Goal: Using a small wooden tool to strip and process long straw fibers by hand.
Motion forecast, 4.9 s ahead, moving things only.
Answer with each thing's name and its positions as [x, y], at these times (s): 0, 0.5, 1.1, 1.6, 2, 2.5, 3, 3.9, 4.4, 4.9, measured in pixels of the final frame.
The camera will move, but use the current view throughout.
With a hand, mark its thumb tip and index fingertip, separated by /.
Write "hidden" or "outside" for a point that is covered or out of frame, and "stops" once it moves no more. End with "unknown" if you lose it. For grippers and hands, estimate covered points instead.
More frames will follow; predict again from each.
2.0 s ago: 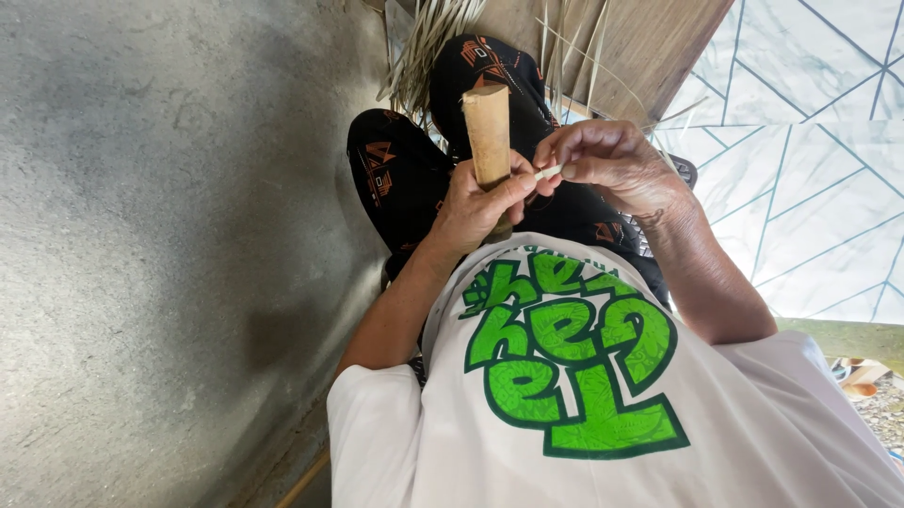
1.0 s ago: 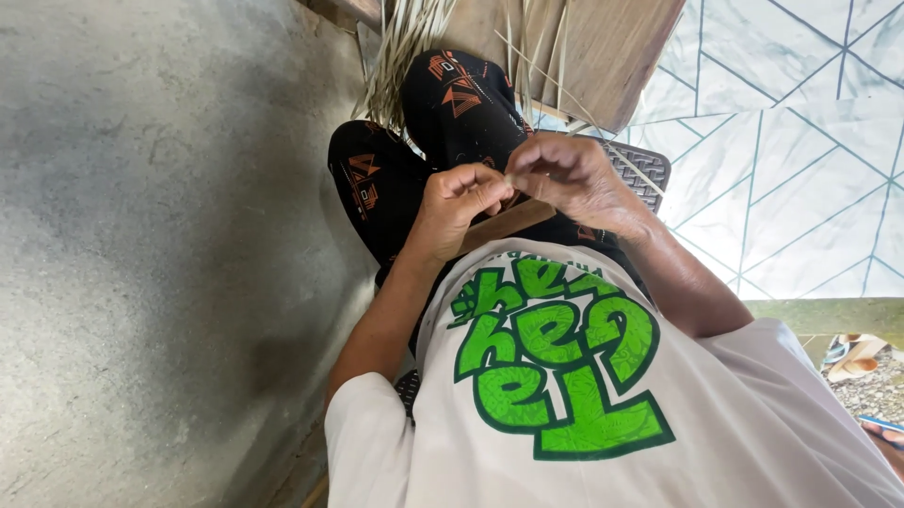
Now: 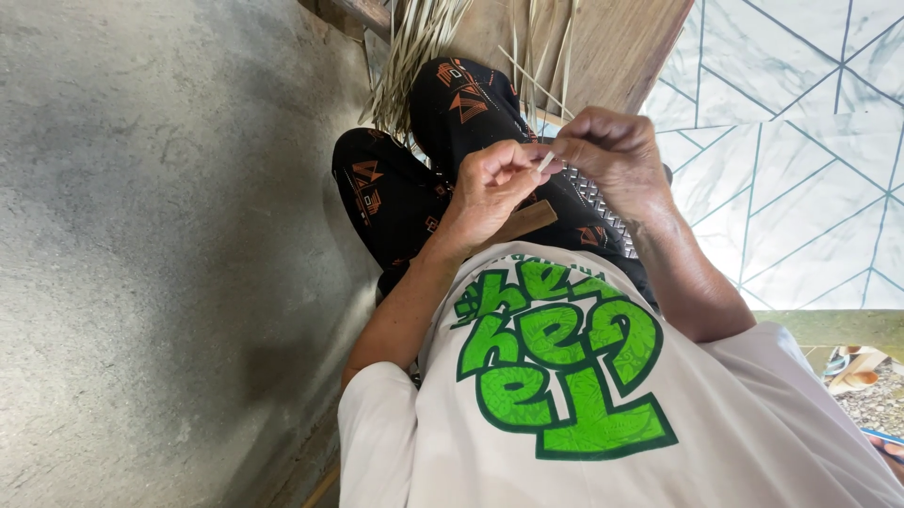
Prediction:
long pale straw strips: [548, 159] [557, 142] [571, 134] [557, 131] [598, 129] [552, 113] [457, 203] [458, 171] [503, 171] [414, 182]
left hand: [546, 173]/[544, 175] [537, 178]/[540, 186] [536, 188]/[536, 190] [543, 166]/[545, 168] [544, 166]/[542, 163] [356, 197]/[358, 175] [405, 190]/[416, 225] [353, 153]/[362, 147] [484, 190]/[512, 180] [370, 147]/[398, 161]
right hand: [545, 139]/[552, 146] [536, 150]/[546, 159] [576, 120]/[580, 125] [537, 150]/[546, 161] [629, 94]/[639, 117] [558, 121]/[552, 129] [460, 202]/[457, 198] [515, 182]/[504, 190] [530, 180]/[524, 179] [532, 202]/[531, 196]

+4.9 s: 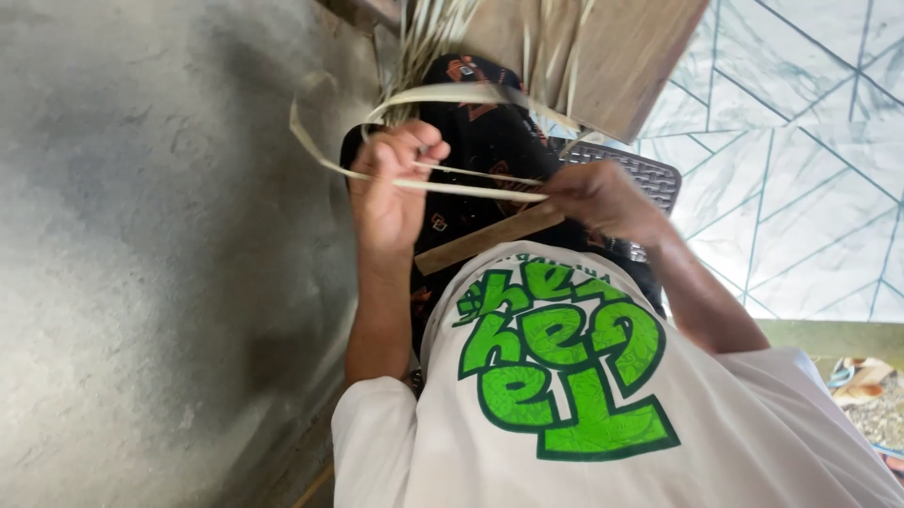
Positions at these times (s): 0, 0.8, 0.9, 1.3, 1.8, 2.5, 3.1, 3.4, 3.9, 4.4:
long pale straw strips: [424, 183] [414, 161] [416, 158] [461, 155] [461, 150] [458, 164] [481, 183] [539, 164] [456, 95] [470, 190]
left hand: [382, 148]/[409, 163] [426, 138]/[441, 139] [401, 138]/[419, 137] [474, 138]/[484, 141] [477, 132]/[487, 141] [379, 108]/[395, 121] [348, 117]/[370, 129] [420, 135]/[428, 152] [320, 125]/[254, 122] [443, 169]/[450, 170]
right hand: [540, 206]/[539, 201] [537, 178]/[528, 182] [593, 159]/[589, 158] [503, 171]/[488, 165] [524, 153]/[511, 133] [566, 209]/[569, 233] [589, 201]/[581, 178] [454, 198]/[446, 178] [654, 115]/[647, 124] [483, 191]/[481, 198]

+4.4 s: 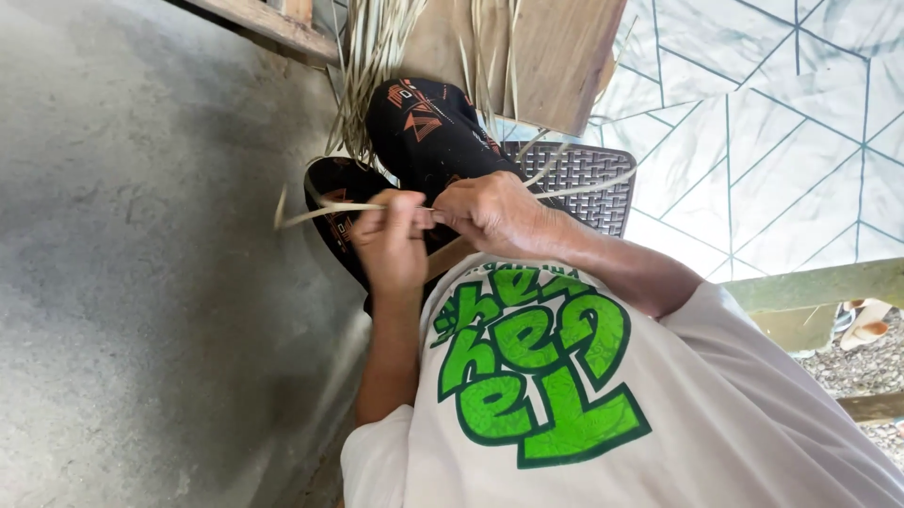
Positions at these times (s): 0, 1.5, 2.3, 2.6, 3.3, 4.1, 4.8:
long pale straw strips: [431, 212] [411, 169] [380, 114] [497, 105] [391, 60] hidden hidden
left hand: [401, 195]/[409, 194] [412, 157]/[414, 165] [433, 186]/[451, 194] [433, 229]/[436, 240] [407, 169]/[414, 167] [428, 158]/[424, 147] [355, 191]/[346, 184]
right hand: [443, 210]/[442, 218] [476, 178]/[470, 198] [460, 222]/[437, 197] [505, 139]/[497, 137] unknown

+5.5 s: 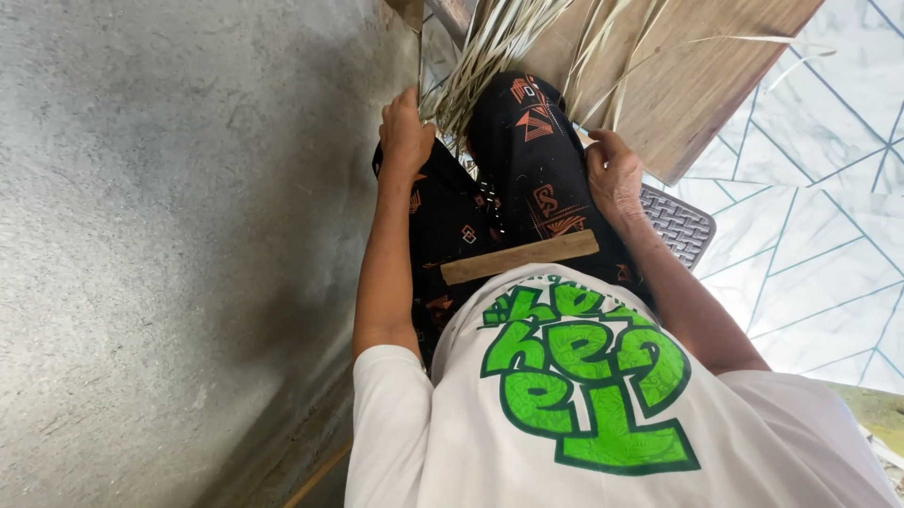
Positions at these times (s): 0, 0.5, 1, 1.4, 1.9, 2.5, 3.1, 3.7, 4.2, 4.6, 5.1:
flat wooden stripping tool: [518, 257] [518, 257] [518, 257] [518, 257] [518, 257] [480, 202] [506, 165] [512, 170] [602, 184] [545, 126] [473, 98]
long pale straw strips: [455, 71] [464, 81] [534, 93] [533, 93] [425, 103] [526, 116] [488, 129] [484, 138] [504, 150] [539, 177] [536, 141]
left hand: [427, 123]/[417, 91] [450, 145]/[448, 139] [535, 205]/[533, 208] [508, 166]/[536, 146] [449, 203]/[409, 154] [507, 222]/[496, 223] [546, 171]/[540, 170] [547, 179]/[546, 175] [622, 191]/[598, 195] [563, 136]/[544, 147] [502, 107]/[490, 121]
right hand: [597, 148]/[589, 136] [560, 180]/[554, 167] [522, 198]/[522, 195] [535, 227]/[534, 226] [595, 184]/[587, 180] [589, 191]/[583, 192] [560, 212]/[553, 214] [556, 228]/[559, 235] [584, 224]/[585, 246] [608, 241]/[610, 257] [633, 234]/[632, 246]

